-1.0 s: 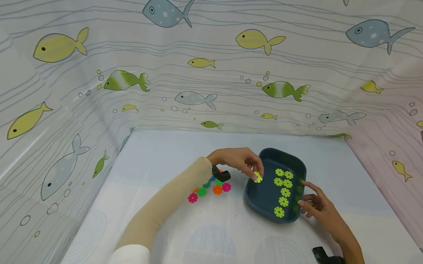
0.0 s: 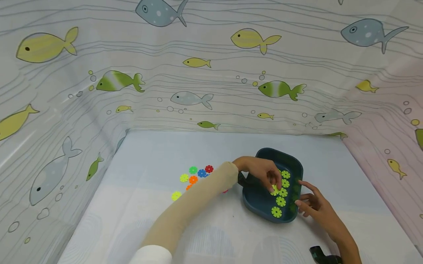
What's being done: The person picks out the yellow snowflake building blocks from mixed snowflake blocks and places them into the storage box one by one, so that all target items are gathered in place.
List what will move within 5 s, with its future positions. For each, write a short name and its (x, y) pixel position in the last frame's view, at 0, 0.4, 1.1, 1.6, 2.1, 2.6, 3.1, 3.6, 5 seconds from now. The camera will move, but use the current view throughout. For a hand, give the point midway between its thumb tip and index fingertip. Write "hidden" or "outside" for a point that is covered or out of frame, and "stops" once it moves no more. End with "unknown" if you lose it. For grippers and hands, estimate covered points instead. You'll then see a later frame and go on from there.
left hand: (274, 192) (274, 191) (273, 195) (272, 194) (273, 192) (268, 180) (247, 172) (219, 170) (179, 177)

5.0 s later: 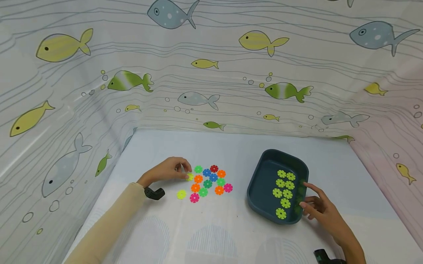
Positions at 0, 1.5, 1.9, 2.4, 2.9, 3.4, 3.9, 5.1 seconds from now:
yellow snowflake block: (190, 177) (188, 177) (188, 178) (193, 174) (198, 171) (204, 171) (216, 172) (249, 180)
left hand: (185, 175) (183, 178) (185, 177) (189, 175) (193, 173) (200, 172) (212, 172) (246, 180)

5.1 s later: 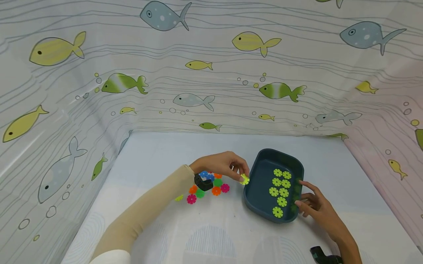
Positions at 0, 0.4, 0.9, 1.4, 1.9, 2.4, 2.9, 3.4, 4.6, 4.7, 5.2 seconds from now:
yellow snowflake block: (245, 180) (254, 183) (266, 189) (272, 196) (271, 201) stops
left hand: (241, 180) (252, 184) (265, 190) (272, 198) (270, 202) (269, 204) (269, 203) (272, 198) (228, 177) (221, 178) (195, 184)

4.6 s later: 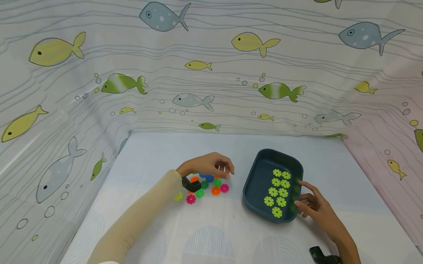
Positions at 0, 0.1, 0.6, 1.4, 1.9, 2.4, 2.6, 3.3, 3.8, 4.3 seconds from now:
yellow snowflake block: (178, 197) (178, 197) (178, 197) (178, 197) (178, 196) (177, 197) (177, 195) (182, 189) (191, 184) (201, 180)
left hand: (227, 177) (221, 178) (194, 184) (169, 193) (172, 195) (170, 196) (169, 195) (177, 188) (186, 185) (196, 180)

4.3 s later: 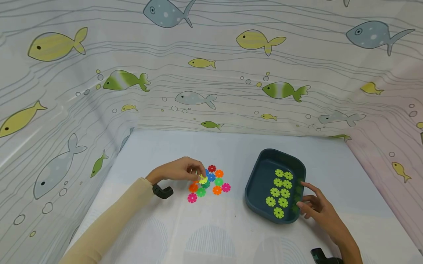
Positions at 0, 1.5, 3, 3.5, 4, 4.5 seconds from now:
yellow snowflake block: (203, 180) (243, 179) (269, 202) (270, 205) (267, 208) hidden
left hand: (198, 179) (240, 180) (267, 202) (269, 205) (265, 210) unknown

